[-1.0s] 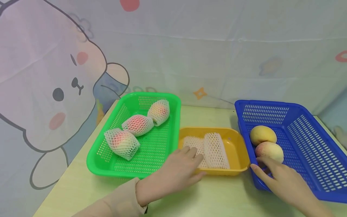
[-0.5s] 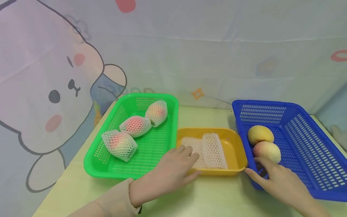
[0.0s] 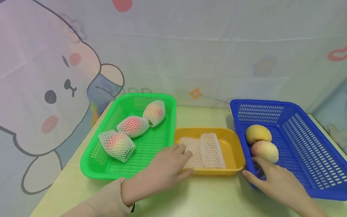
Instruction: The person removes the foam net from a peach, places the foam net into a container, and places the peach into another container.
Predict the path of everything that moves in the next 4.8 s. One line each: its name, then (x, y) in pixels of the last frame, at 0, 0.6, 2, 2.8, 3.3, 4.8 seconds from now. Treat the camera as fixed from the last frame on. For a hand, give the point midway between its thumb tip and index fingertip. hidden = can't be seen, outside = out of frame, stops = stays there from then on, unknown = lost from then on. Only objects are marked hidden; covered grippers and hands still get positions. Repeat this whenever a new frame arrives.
left hand: (188, 162) (183, 157) (174, 144) (168, 135) (166, 129) (161, 115)

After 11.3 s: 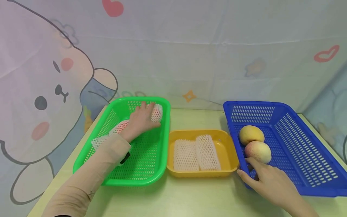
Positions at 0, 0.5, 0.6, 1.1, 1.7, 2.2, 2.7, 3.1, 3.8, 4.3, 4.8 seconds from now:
red-blushed yellow peach: (154, 113) (153, 111) (153, 111) (155, 110) (157, 111) (159, 113) (161, 114) (161, 115) (163, 117) (165, 119) (166, 120)
white foam net: (156, 113) (155, 110) (155, 110) (156, 110) (158, 111) (160, 112) (162, 113) (163, 114) (164, 116) (166, 118) (167, 119)
left hand: (157, 113) (156, 111) (156, 111) (157, 110) (159, 110) (161, 112) (163, 114) (164, 114) (166, 115) (167, 117) (168, 118)

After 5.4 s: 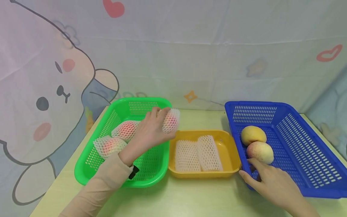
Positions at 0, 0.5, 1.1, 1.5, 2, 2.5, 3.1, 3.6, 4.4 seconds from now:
red-blushed yellow peach: (169, 122) (170, 124) (173, 126) (175, 127) (178, 128) (181, 130) (187, 136) (193, 143) (198, 152)
white foam net: (170, 122) (171, 123) (174, 125) (176, 126) (179, 127) (182, 129) (188, 135) (194, 142) (199, 150)
left hand: (171, 119) (173, 120) (175, 123) (176, 124) (178, 125) (181, 128) (186, 134) (191, 140) (195, 148)

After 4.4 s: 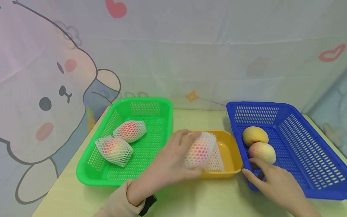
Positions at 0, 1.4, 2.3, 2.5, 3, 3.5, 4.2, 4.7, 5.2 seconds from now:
red-blushed yellow peach: (200, 152) (202, 157) (205, 160) (204, 160) (203, 161) (204, 162) (206, 163) (209, 164) (212, 164)
white foam net: (201, 151) (203, 156) (206, 160) (205, 160) (206, 161) (206, 163) (208, 165) (209, 166) (211, 166)
left hand: (197, 148) (197, 152) (198, 156) (198, 156) (198, 155) (201, 155) (204, 158) stops
right hand: (239, 162) (233, 157) (218, 152) (217, 154) (215, 155) (209, 160) (205, 161) (208, 165) (211, 164)

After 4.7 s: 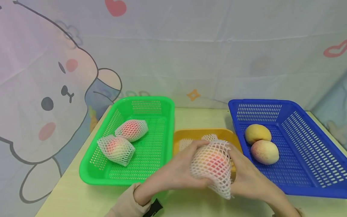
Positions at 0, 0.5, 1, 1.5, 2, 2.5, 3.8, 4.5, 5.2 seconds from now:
red-blushed yellow peach: (211, 163) (214, 163) (218, 162) (220, 163) (222, 162) (223, 162) (229, 157) (233, 157) (238, 155)
white foam net: (211, 165) (213, 164) (214, 163) (216, 163) (216, 162) (214, 161) (215, 157) (214, 157) (212, 156)
left hand: (207, 158) (206, 158) (204, 158) (203, 157) (201, 156) (198, 155) (198, 154) (195, 152) (194, 151)
right hand: (210, 164) (213, 163) (216, 163) (219, 160) (221, 161) (221, 161) (226, 155) (228, 154) (230, 154)

